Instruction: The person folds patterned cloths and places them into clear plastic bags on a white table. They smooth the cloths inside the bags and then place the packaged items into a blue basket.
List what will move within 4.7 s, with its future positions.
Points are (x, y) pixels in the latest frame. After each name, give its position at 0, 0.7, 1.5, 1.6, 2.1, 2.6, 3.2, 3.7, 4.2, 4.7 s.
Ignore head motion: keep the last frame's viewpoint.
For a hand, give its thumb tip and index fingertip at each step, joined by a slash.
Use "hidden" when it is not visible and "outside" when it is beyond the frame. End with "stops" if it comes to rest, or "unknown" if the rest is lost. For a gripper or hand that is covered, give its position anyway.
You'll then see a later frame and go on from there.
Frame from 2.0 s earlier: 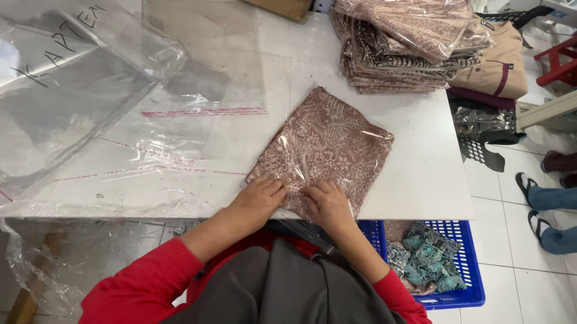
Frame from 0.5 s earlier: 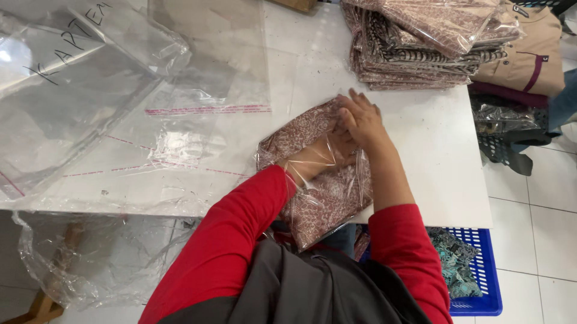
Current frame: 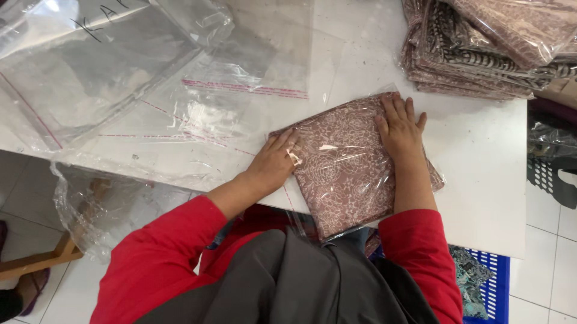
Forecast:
pink patterned cloth in clear bag: (352, 164) (360, 156) (362, 153) (363, 153) (367, 158) (371, 149) (370, 151) (373, 149) (360, 156) (362, 155)
left hand: (295, 161)/(303, 142) (283, 170)/(286, 154) (309, 204)/(313, 181) (308, 203)/(313, 181) (312, 202)/(317, 183) (369, 145)/(375, 121) (380, 132)/(377, 110) (386, 117)/(388, 95) (392, 129)/(395, 98) (343, 180)/(353, 150)
right hand: (378, 117)/(386, 96) (334, 146)/(349, 120) (325, 170)/(325, 158) (327, 173)/(330, 161) (340, 167)/(343, 165) (327, 173)/(330, 167) (322, 195)/(326, 176) (336, 187)/(336, 167) (377, 147)/(391, 122) (385, 134)/(403, 116)

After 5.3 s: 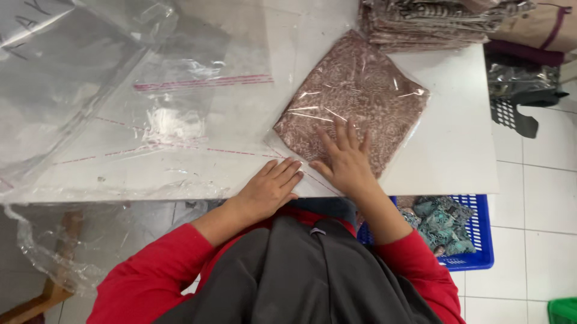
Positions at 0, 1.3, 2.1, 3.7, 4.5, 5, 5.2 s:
pink patterned cloth in clear bag: (352, 110) (362, 110) (343, 110) outside hidden hidden hidden
folded pink floral cloth: (406, 202) (406, 202) (406, 202) (406, 202) (409, 181) stops
left hand: (296, 198)/(301, 173) (297, 161)/(305, 159) (248, 137)/(264, 134) outside (420, 189)/(439, 173) (372, 178)/(400, 170) (370, 177)/(399, 169)
right hand: (313, 158)/(323, 124) (317, 153)/(327, 119) (335, 212)/(341, 180) (429, 237)/(428, 232) (398, 201)/(400, 199) stops

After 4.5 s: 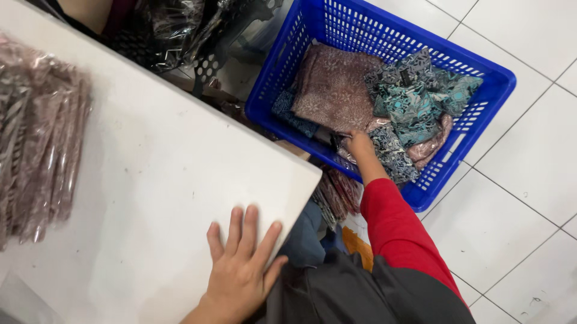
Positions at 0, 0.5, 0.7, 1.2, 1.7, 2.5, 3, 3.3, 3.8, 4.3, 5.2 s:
folded pink floral cloth: (337, 88) (343, 81) (343, 81) (341, 81) (403, 176) outside (169, 286) (194, 253) (195, 262) (177, 254) (177, 254)
left hand: (284, 259)/(275, 224) (262, 255)/(259, 240) (260, 252)/(258, 237) (287, 277)/(279, 244) (326, 282)/(302, 234) outside outside outside outside outside outside
right hand: (346, 136)/(346, 128) (353, 117)/(348, 110) (353, 118)/(347, 112) (357, 97)/(353, 93) (424, 166)/(428, 168) outside outside (176, 291)/(152, 279) (132, 313)/(122, 306) outside outside

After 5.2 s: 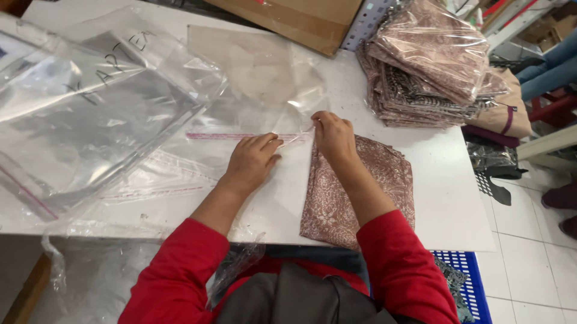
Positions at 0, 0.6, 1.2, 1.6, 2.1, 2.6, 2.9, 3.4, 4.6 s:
folded pink floral cloth: (359, 191) (359, 191) (359, 191) (359, 191) (359, 191) (359, 191) (359, 191) (370, 203) (375, 199)
clear self-seal plastic bag: (275, 101) (283, 110) (289, 112) (296, 111) (293, 111) (283, 113) (285, 123) stops
left hand: (277, 155)/(277, 139) (266, 147)/(271, 138) (285, 161)/(298, 149) (286, 160)/(296, 152) (282, 162)/(285, 157) (278, 178)/(274, 161) (309, 200)/(308, 197) (351, 168)/(338, 164) (356, 164)/(358, 150)
right hand: (316, 121)/(316, 120) (312, 132)/(312, 128) (302, 142)/(304, 138) (306, 145)/(307, 139) (322, 124)/(319, 110) (388, 169)/(395, 155) (432, 197)/(434, 205) (413, 189)/(419, 188) (429, 182)/(432, 178)

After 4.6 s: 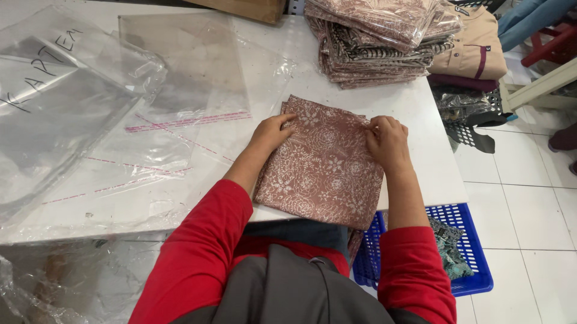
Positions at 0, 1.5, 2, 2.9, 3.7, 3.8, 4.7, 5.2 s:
folded pink floral cloth: (323, 162) (331, 171) (338, 164) (334, 167) (207, 137) (228, 139) (283, 151) (231, 140)
left hand: (293, 131)/(295, 116) (346, 148)/(329, 142) (325, 133)/(319, 129) (346, 148)/(336, 139) (201, 124)/(199, 110) (211, 129)/(211, 114) (288, 148)/(285, 140) (213, 143)/(211, 127)
right hand: (367, 133)/(370, 128) (330, 124)/(344, 103) (368, 124)/(386, 103) (329, 126)/(345, 116) (262, 116)/(260, 112) (263, 121)/(257, 119) (313, 126)/(319, 111) (273, 118)/(270, 107)

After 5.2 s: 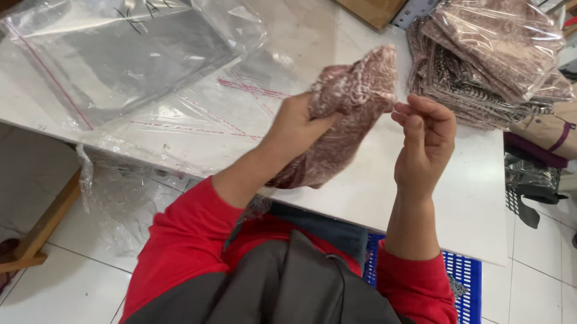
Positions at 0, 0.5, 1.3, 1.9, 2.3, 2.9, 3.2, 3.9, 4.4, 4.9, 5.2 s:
folded pink floral cloth: (341, 121) (230, 92) (302, 159) (327, 172) (336, 174) (337, 180) (340, 187) (374, 195) (363, 169) (354, 157) (350, 156)
clear self-seal plastic bag: (302, 83) (326, 118) (330, 124) (336, 132) (349, 132) (365, 147) (409, 126) (398, 145) (418, 135) (406, 124) (409, 127)
left hand: (336, 120)/(340, 103) (225, 120)/(223, 100) (333, 183)/(331, 183) (349, 191)/(345, 190) (359, 195)/(358, 192) (358, 210)/(358, 206) (360, 220)/(362, 217) (376, 193)/(394, 191) (373, 166)/(385, 150) (385, 154)/(392, 153) (381, 147)/(384, 136)
right hand: (402, 118)/(406, 107) (319, 147)/(321, 142) (374, 140)/(375, 136) (382, 152)/(385, 144) (389, 157)/(392, 147) (408, 134)/(413, 132) (465, 116)/(466, 119) (434, 145)/(435, 133) (427, 151)/(430, 135) (397, 153)/(404, 133) (382, 157)/(392, 138)

